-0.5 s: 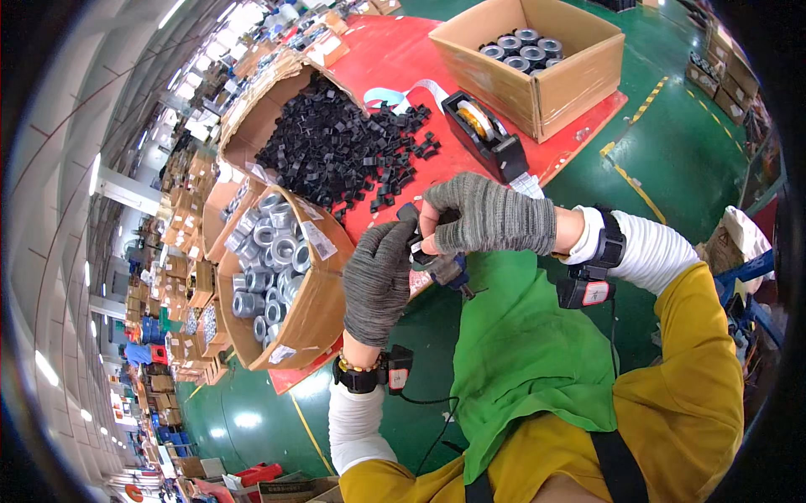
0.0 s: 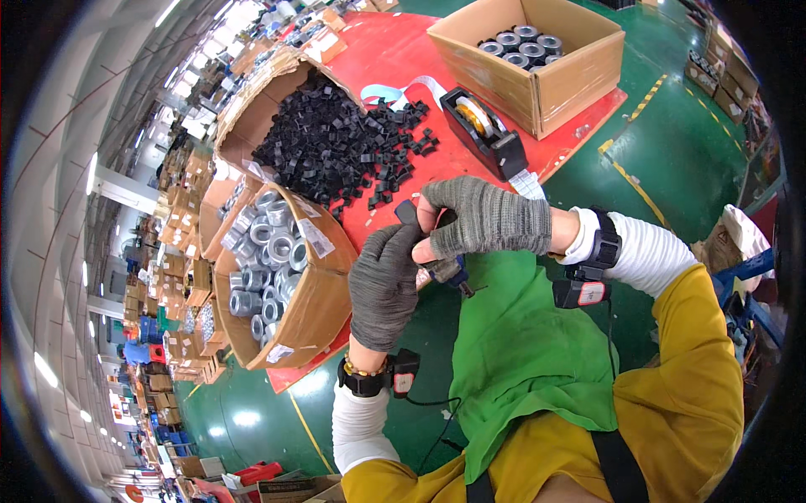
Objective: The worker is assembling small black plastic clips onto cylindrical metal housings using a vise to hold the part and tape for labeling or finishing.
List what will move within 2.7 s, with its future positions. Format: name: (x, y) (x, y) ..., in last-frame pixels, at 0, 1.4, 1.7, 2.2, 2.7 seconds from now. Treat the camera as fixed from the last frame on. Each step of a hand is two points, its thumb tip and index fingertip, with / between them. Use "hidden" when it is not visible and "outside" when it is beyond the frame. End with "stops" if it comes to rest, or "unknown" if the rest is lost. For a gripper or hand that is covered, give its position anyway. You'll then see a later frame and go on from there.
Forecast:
metal housing with black clips: (422, 251) (441, 293) (544, 215) (515, 170) (516, 168)
strip of clear tape: hidden hidden (486, 128) (566, 208) (565, 219)
left hand: (410, 251)/(414, 226) (426, 274)/(430, 257) (523, 197)/(540, 197) (481, 145)/(519, 153) (501, 139)/(518, 149)
right hand: (424, 254)/(434, 234) (495, 127)/(495, 116) (492, 128)/(494, 116) (595, 235)/(600, 226) (591, 249)/(596, 240)

